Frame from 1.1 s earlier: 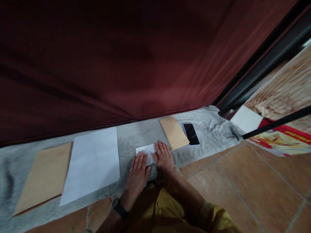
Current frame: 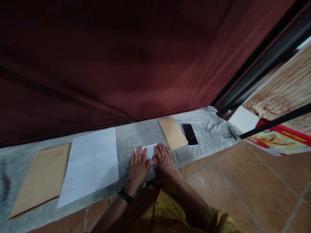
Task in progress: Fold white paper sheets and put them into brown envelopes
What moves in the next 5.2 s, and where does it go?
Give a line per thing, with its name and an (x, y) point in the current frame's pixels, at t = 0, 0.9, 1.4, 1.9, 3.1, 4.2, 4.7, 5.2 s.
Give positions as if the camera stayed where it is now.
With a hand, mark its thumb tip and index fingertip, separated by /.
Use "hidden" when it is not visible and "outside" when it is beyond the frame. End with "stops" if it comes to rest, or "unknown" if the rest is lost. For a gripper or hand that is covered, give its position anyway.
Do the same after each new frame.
folded white paper: (148, 154) (148, 155) (151, 155) (158, 150) (150, 160) (154, 155) stops
brown envelope: (42, 177) (42, 177) (42, 177) (42, 177) (42, 177) (31, 178) (18, 186) outside
left hand: (149, 160)/(146, 149) (145, 164)/(137, 153) (146, 165)/(141, 154) (147, 169)/(142, 156) (142, 160)/(140, 161) (60, 183)/(43, 187) unknown
right hand: (155, 157)/(155, 148) (160, 151)/(160, 145) (161, 154)/(161, 155) (167, 151)/(169, 151) (162, 158)/(160, 158) (162, 153)/(162, 152) stops

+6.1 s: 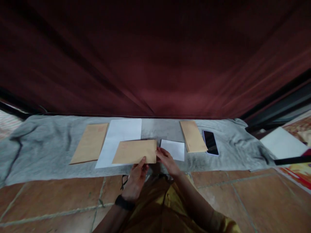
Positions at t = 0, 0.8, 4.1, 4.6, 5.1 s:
brown envelope: (136, 151) (141, 154) (170, 180) (160, 163) (151, 156)
left hand: (146, 159)/(142, 158) (156, 173)/(153, 171) (158, 186)/(167, 174) (148, 168)/(155, 155) (143, 163)/(140, 145)

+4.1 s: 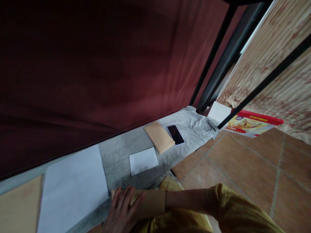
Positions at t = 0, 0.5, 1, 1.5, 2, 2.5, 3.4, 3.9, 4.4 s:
folded white paper: (144, 161) (144, 161) (144, 161) (144, 164) (148, 160) (145, 167) (142, 167) (145, 164) (145, 164)
brown envelope: (139, 203) (123, 192) (111, 191) (108, 193) (108, 190) (109, 192) (118, 182) (124, 180) (124, 179)
left hand: (140, 211)/(144, 193) (122, 201)/(123, 181) (112, 199)/(101, 181) (106, 202)/(102, 180) (108, 200)/(102, 180) (112, 199)/(105, 181) (117, 191)/(114, 171) (126, 193)/(122, 169) (126, 192)/(121, 168)

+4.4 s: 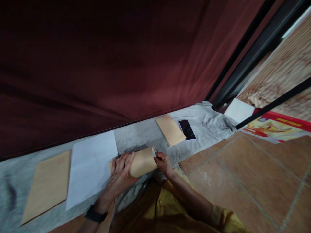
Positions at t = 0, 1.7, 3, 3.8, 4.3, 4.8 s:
brown envelope: (135, 164) (139, 148) (144, 144) stops
left hand: (136, 175)/(133, 154) (149, 162)/(143, 155) (143, 163)/(137, 152) (141, 166)/(147, 160) stops
right hand: (152, 158)/(152, 162) (156, 151)/(157, 154) (155, 160)/(152, 155) (155, 159)/(152, 156) (156, 162)/(153, 158) (156, 157)/(154, 157)

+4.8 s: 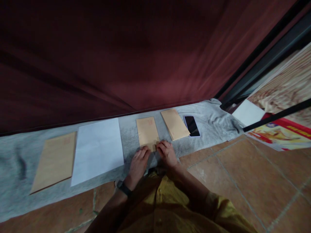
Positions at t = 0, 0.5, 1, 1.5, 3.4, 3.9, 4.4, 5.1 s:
left hand: (145, 157)/(150, 152) (149, 163)/(153, 154) (148, 164)/(148, 154) (152, 161)/(151, 151) (153, 152)/(152, 151) (148, 151)/(144, 156) (149, 151)/(144, 157) (138, 126)/(137, 130)
right hand: (158, 148)/(156, 148) (151, 159)/(148, 150) (158, 159)/(154, 149) (157, 158)/(156, 148) unknown

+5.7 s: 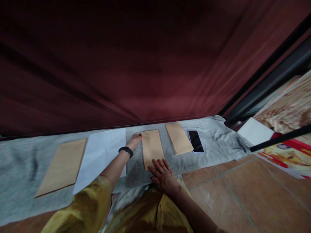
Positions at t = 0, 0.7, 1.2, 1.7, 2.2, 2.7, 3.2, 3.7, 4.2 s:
left hand: (144, 134)/(142, 134) (147, 146)/(147, 140) (161, 155)/(162, 147) (159, 155)/(158, 145) (159, 155)/(159, 145) (150, 184)/(152, 169) (150, 185)/(151, 169) (148, 183)/(151, 170) (147, 175)/(151, 167)
right hand: (152, 179)/(148, 168) (151, 180)/(148, 168) (151, 179)/(149, 169) (151, 180)/(149, 168) (151, 180)/(150, 169) (154, 180)/(153, 167) (157, 179)/(156, 167) (163, 174)/(160, 165) (164, 161)/(162, 160)

